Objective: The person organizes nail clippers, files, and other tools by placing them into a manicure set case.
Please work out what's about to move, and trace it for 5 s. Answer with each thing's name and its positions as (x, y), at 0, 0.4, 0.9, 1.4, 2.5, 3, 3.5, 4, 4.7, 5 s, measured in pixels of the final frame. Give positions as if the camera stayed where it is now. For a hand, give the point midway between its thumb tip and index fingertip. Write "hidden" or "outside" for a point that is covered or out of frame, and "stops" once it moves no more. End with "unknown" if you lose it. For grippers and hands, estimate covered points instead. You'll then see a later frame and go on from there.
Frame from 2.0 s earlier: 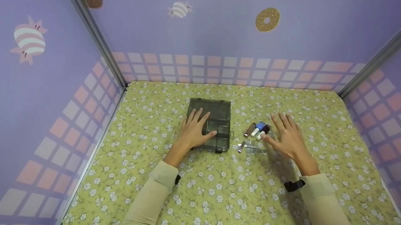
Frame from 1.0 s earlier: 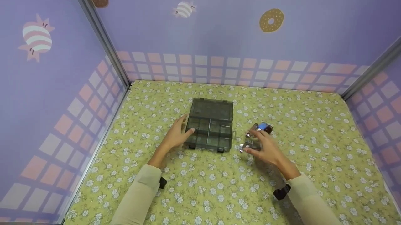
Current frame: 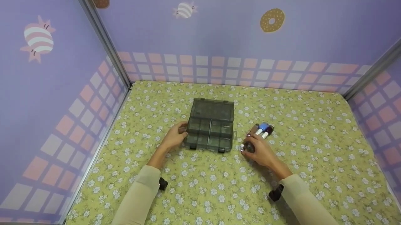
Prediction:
small silver nail clipper: (244, 148) (243, 147) (245, 146) (246, 144) (217, 136) (213, 143) stops
right hand: (240, 144) (239, 145) (241, 144) (242, 141) (212, 133) (214, 135) (234, 127) (244, 127) (248, 128) (248, 129)

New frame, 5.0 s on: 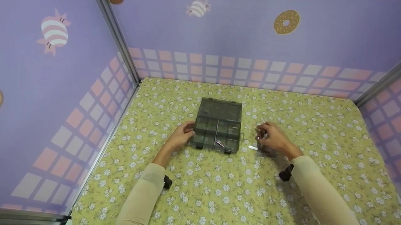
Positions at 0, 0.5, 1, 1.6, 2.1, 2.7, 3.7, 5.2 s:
brown nail clipper: (260, 134) (260, 137) (253, 135) (236, 131) (223, 137) (223, 142) stops
right hand: (255, 131) (256, 133) (253, 134) (235, 131) (222, 138) (222, 137) (271, 127) (278, 130)

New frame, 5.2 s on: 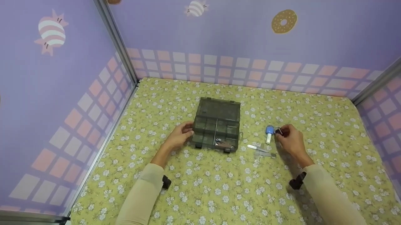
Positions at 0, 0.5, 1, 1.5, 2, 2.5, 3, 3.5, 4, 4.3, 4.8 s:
dark red nail polish bottle: (279, 132) (265, 125) (241, 124) (228, 126) (225, 127) (224, 132) stops
right hand: (276, 129) (258, 122) (236, 121) (223, 124) (220, 124) (221, 123) (244, 123) (265, 127) (269, 128) (267, 127) (265, 128)

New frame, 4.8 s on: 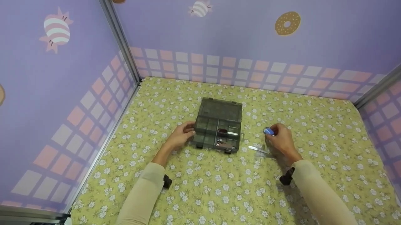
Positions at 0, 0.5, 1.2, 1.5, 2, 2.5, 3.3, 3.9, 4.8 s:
blue nail polish bottle: (269, 131) (259, 127) (234, 125) (229, 125) (225, 127) (227, 127) stops
right hand: (266, 129) (255, 125) (230, 122) (224, 123) (221, 124) (231, 124) (251, 138) (256, 146) (252, 148)

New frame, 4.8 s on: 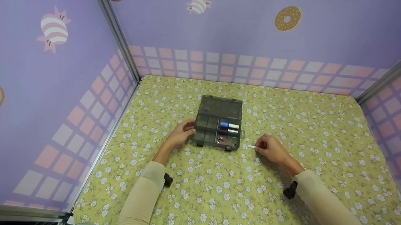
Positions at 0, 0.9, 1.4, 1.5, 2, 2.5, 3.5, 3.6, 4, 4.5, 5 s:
shiny metal nail file: (254, 147) (235, 133) (218, 128) (214, 128) (205, 129) (203, 132) (203, 139) stops
right hand: (253, 145) (236, 131) (217, 126) (213, 126) (204, 128) (202, 130) (239, 132) (244, 133) (258, 139) (263, 148) (263, 151)

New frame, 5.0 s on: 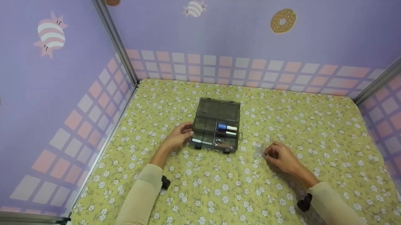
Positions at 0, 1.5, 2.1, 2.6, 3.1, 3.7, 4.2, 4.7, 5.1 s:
clear glass nail file: (263, 154) (247, 133) (228, 124) (214, 124) (203, 121) (201, 127) hidden hidden hidden
right hand: (262, 153) (246, 131) (230, 124) (216, 123) (206, 121) (204, 122) (224, 126) (246, 134) (255, 143)

